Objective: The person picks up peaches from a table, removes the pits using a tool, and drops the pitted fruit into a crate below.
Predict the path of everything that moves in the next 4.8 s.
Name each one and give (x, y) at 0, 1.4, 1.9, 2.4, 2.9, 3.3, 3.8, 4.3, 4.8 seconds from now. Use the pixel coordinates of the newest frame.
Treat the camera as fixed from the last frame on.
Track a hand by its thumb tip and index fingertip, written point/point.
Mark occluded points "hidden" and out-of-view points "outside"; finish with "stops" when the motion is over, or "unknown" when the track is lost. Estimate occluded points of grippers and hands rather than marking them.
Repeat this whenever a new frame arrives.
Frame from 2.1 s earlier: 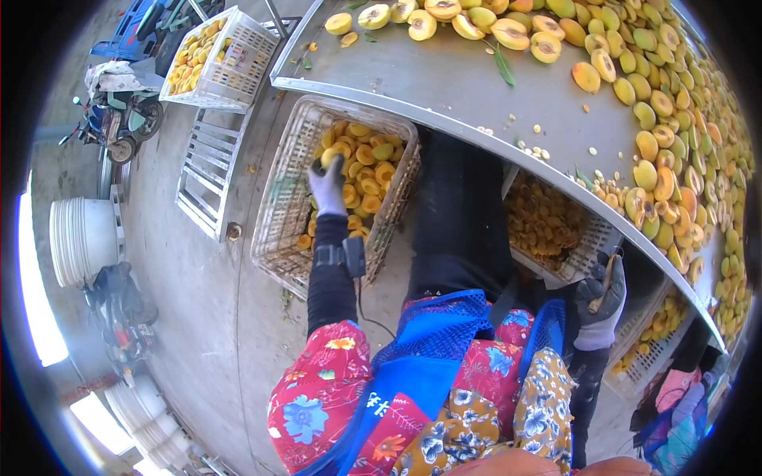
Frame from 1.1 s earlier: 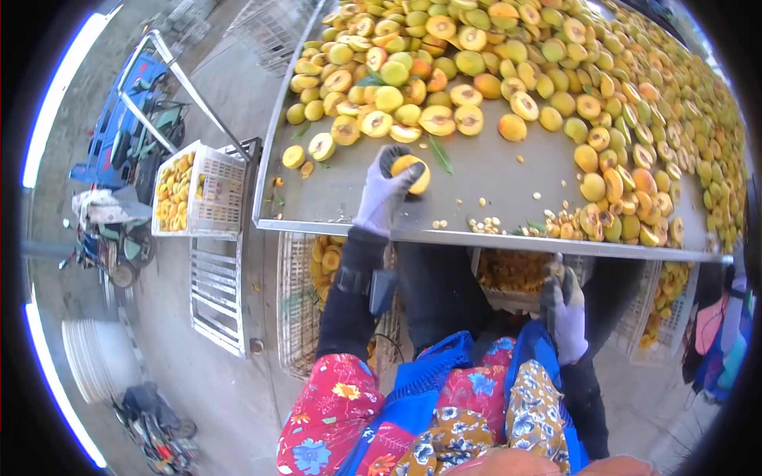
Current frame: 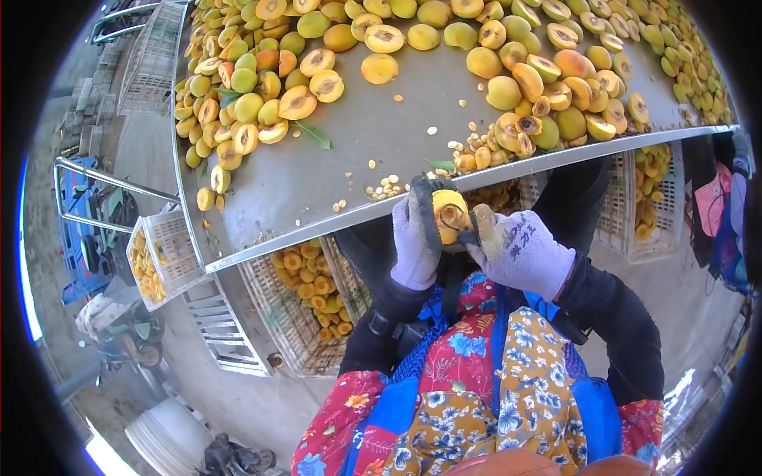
pitting tool with wooden handle: (468, 224) (493, 243) (490, 220) (502, 221) (497, 199) (453, 164) (474, 207) (473, 218) (483, 237)
yellow peach half: (449, 214) (472, 218) (467, 197) (362, 252) hidden hidden hidden hidden hidden
orange-yellow peach half: (298, 104) (298, 104) (298, 104) (298, 104) (310, 97) (420, 188) (444, 198) (453, 211) (457, 201)
left hand: (417, 181)/(448, 185) (458, 179)/(483, 199) (446, 177)/(461, 171) (354, 245)/(343, 226) (324, 102)/(291, 89) (403, 176)/(412, 160) (424, 185)/(442, 169) (439, 199)/(444, 186) (443, 202)/(444, 178)
right hand: (467, 247)/(480, 221) (487, 225)/(486, 257) (496, 225)/(484, 247) (500, 243)/(499, 228) (498, 222)/(497, 205) (445, 192)/(457, 160) (472, 233)/(491, 209) (474, 245)/(488, 225) (483, 215)/(481, 255)

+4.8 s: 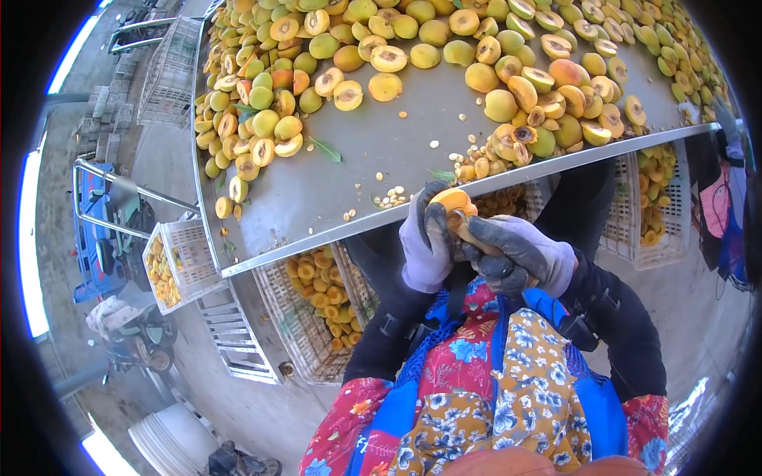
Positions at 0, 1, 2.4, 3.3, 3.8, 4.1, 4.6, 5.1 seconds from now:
pitting tool with wooden handle: (475, 237) (482, 227) (457, 201) (468, 224) (472, 220) (478, 236) (476, 221) (497, 212)
yellow peach half: (348, 95) (348, 95) (432, 192) (459, 209) (466, 209) (465, 208) (450, 197) (378, 245)
left hand: (439, 207)/(441, 186) (436, 204)/(442, 181) (436, 183)/(437, 168) (440, 189)/(446, 186) (440, 183)/(464, 185) (434, 189)/(461, 187) (419, 172)/(455, 181) (373, 243)/(362, 225)
right hand: (474, 217)/(474, 254) (485, 204)/(482, 237) (451, 228)/(470, 193) (464, 247)/(464, 241) (476, 219)/(473, 245) (478, 218)/(475, 250) (484, 211)/(477, 241) (496, 231)/(504, 205)

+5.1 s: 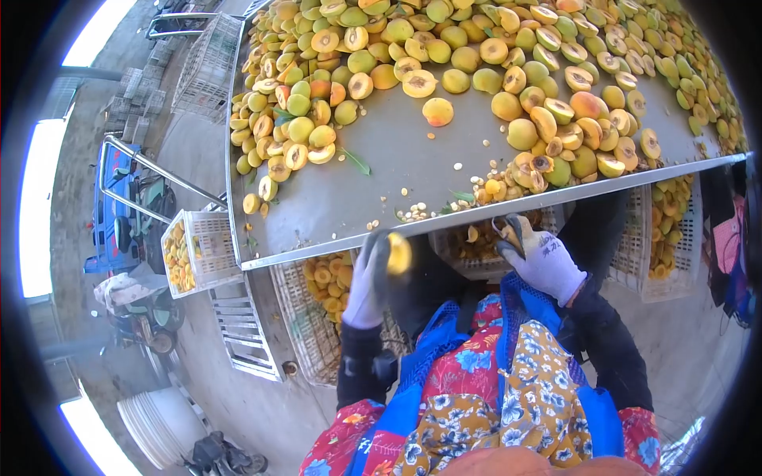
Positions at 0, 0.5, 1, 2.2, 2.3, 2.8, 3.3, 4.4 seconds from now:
pitting tool with wooden handle: (510, 234) (516, 225) (488, 225) (482, 235) (481, 242) (494, 235) (471, 230) (450, 217)
red-blushed peach half: (437, 112) (445, 108) (469, 217) (481, 224) (484, 233) (473, 231) (460, 248) hidden
yellow peach half: (323, 137) (323, 137) (323, 137) (323, 137) (323, 137) (323, 137) (323, 137) (425, 212)
left hand: (393, 251)/(385, 234) (450, 114)/(439, 101) (443, 197)/(472, 196) (468, 203)/(480, 203) (481, 215)/(481, 210) (472, 210)/(482, 211) (449, 229)/(456, 221) (397, 185)/(436, 196)
right hand: (508, 252)/(517, 228) (513, 239)/(522, 226) (486, 247)/(501, 223) (483, 240)/(485, 265) (483, 251)/(486, 267) (500, 236)/(499, 256) (467, 246)/(475, 217) (454, 237)/(466, 213)

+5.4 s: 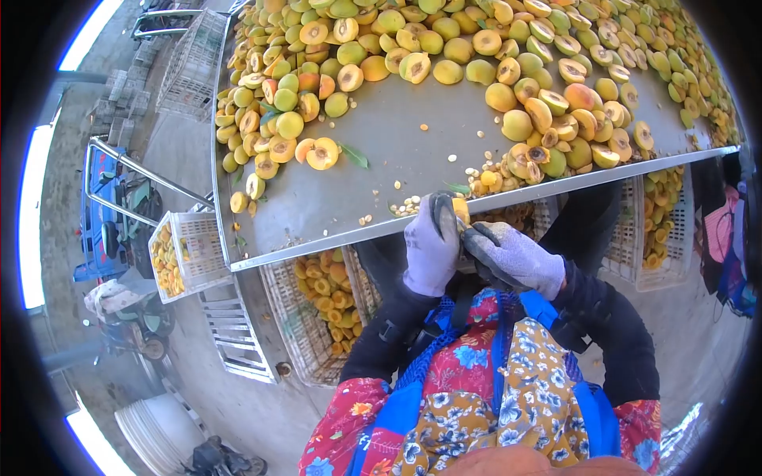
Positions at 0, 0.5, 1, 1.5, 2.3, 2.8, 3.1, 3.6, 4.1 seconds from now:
pitting tool with wooden handle: (463, 230) (476, 242) (477, 238) (482, 241) (475, 226) (455, 228) (455, 234) (459, 241) (478, 246)
yellow peach half: (458, 213) (463, 216) (475, 226) (459, 230) hidden hidden hidden hidden hidden
yellow peach half: (323, 154) (323, 154) (323, 154) (323, 154) (353, 153) (431, 218) (438, 221) (457, 228) (465, 219)
left hand: (445, 206)/(447, 198) (446, 211)/(453, 194) (465, 205)/(472, 213) (455, 250)/(456, 202) (359, 151)/(344, 143) (409, 202)/(427, 196) (415, 210)/(427, 200) (445, 209)/(442, 202) (441, 207)/(452, 195)
right hand: (465, 236)/(468, 256) (477, 225)/(479, 257) (480, 252)/(481, 254) (488, 261)/(496, 246) (480, 243)/(484, 227) (453, 248)/(470, 226) (453, 258)/(461, 241) (463, 246)/(467, 270) (481, 227)/(476, 259)

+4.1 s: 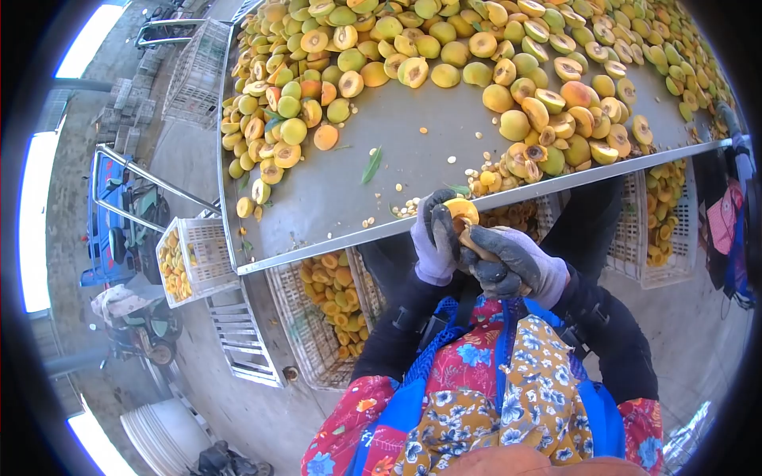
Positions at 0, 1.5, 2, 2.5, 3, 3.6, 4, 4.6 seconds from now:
pitting tool with wooden handle: (475, 243) (479, 213) (448, 221) (452, 226) (455, 234) (460, 240) (466, 224) (492, 235)
orange-skinned peach half: (326, 137) (335, 127) (422, 211) (433, 211) (438, 218) (456, 232) (459, 217) (431, 216)
left hand: (439, 206)/(450, 195) (346, 129)/(333, 123) (394, 195)/(429, 189) (416, 211)/(429, 197) (414, 219)/(429, 199) (446, 226)/(450, 208) (449, 214)/(453, 194) (409, 214)/(423, 196)
right hand: (477, 224)/(473, 256) (480, 230)/(483, 206) (447, 240)/(462, 216) (450, 253)/(461, 234) (452, 261)/(459, 252) (464, 249)/(470, 268) (469, 230)/(469, 254) (496, 221)/(492, 247)

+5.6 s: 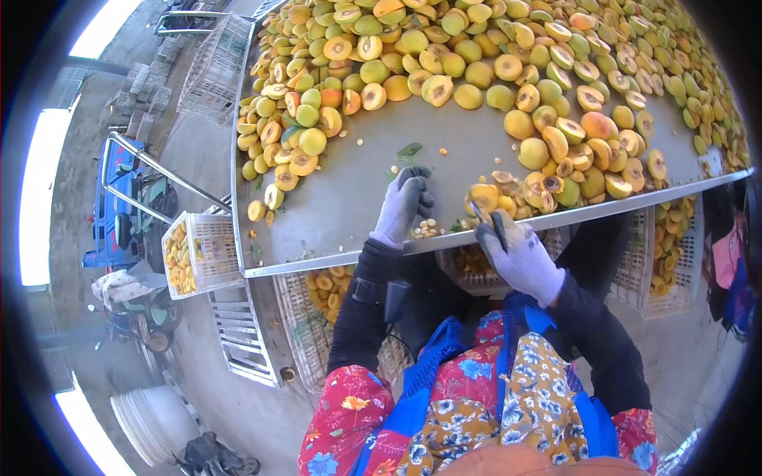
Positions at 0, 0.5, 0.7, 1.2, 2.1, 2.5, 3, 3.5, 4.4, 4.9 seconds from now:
pitting tool with wooden handle: (485, 219) (541, 226) (513, 244) (495, 260) (493, 270) (493, 271) (501, 276) (567, 214) (608, 166) (563, 196)
green-yellow peach half: (481, 199) (481, 194) (463, 206) (482, 253) (490, 258) (491, 265) (490, 249) hidden hidden hidden
pale yellow peach half: hidden hidden hidden hidden hidden hidden hidden (541, 190) (582, 166) (539, 205)
bunch of peach pits and scraps: (510, 202) (510, 202) (510, 202) (510, 202) (510, 202) (510, 202) (510, 202) (510, 202) (561, 196) (539, 245)
left hand: (422, 182)/(426, 173) (500, 206)/(478, 178) (475, 195)/(473, 196) (455, 223)/(486, 227) (478, 234)/(488, 238) (490, 235)/(499, 254) (461, 225)/(491, 230) (344, 265)/(320, 249) (563, 216)/(552, 207) (537, 213)/(530, 189)
right hand: (489, 236)/(486, 228) (538, 237)/(536, 235) (511, 260)/(518, 242) (490, 281)/(507, 260) (497, 272)/(498, 299) (496, 275)/(493, 298) (506, 261)/(496, 287) (562, 225)/(568, 203) (589, 170)/(589, 150) (550, 223)/(551, 181)

